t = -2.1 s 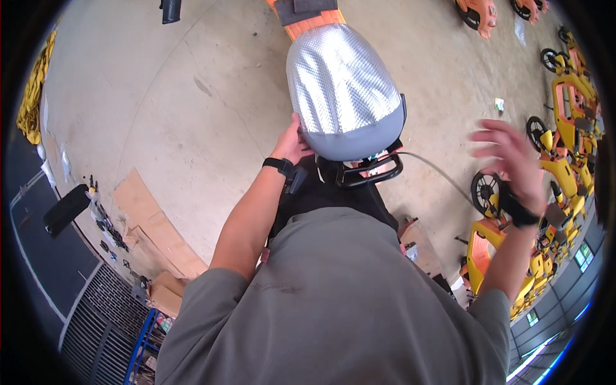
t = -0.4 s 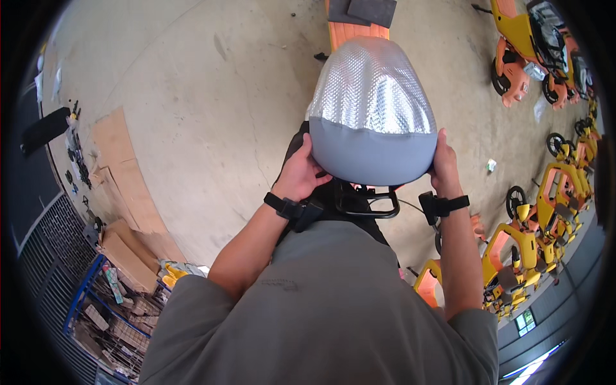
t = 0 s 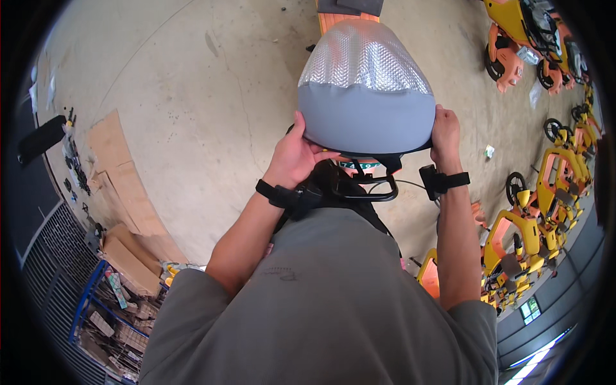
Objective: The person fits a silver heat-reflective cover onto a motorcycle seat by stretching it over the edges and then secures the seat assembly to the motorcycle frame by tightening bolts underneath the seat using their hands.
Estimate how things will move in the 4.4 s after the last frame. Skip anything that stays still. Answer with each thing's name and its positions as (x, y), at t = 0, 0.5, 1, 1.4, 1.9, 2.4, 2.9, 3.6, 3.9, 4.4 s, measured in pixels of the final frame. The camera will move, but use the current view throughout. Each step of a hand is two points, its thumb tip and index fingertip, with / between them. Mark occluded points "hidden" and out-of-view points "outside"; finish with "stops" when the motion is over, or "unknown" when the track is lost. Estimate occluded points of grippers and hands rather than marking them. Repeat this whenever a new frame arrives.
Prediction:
scooter seat with silver and grey cover: (366, 91) (366, 60) (364, 52) (362, 44) (358, 28) (356, 36) (354, 31) (360, 17) (363, 23) (370, 29)
left hand: (297, 113)/(326, 118) (296, 71)/(315, 76) (303, 66)/(304, 79) (302, 66)/(307, 79) (337, 60)/(307, 40) (375, 81)/(354, 34) (374, 64)/(346, 16) (340, 41)/(336, 33) (345, 57)/(342, 49) (379, 66)/(367, 33)
right hand: (438, 106)/(429, 114) (437, 108)/(444, 97) (381, 100)/(375, 73) (381, 88)/(376, 64) (388, 51)/(379, 40) (367, 30)/(385, 33) (371, 29)/(395, 44) (386, 45)/(394, 3) (413, 45)/(404, 8) (451, 48)/(451, 46)

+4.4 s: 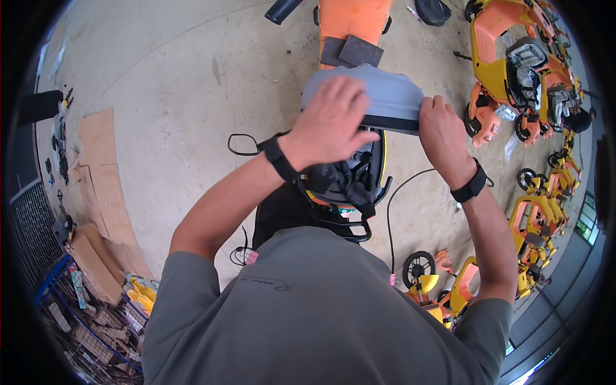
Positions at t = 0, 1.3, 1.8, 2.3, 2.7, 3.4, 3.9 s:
scooter seat with silver and grey cover: (368, 96) (360, 124) (353, 149) (352, 154) (350, 158) (348, 155) (348, 152)
left hand: (370, 130)/(366, 103) (315, 123)/(301, 112) (324, 134)/(314, 132) (304, 140)/(314, 151) (300, 155)/(311, 168) (298, 159)/(310, 167) (302, 155)/(315, 163)
right hand: (430, 117)/(430, 115) (410, 155)/(387, 144) (402, 189)/(377, 184) (402, 194)/(394, 208) (389, 161)/(390, 164) (351, 170)/(364, 134) (327, 205)/(330, 164)

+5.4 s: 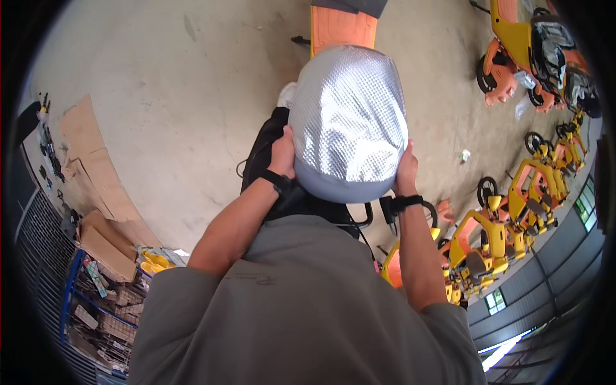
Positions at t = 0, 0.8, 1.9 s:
left hand: (288, 123)/(303, 133) (316, 156)/(296, 142) (337, 119)/(298, 92)
right hand: (412, 139)/(393, 150) (422, 152)/(400, 150) (380, 115)/(402, 106)

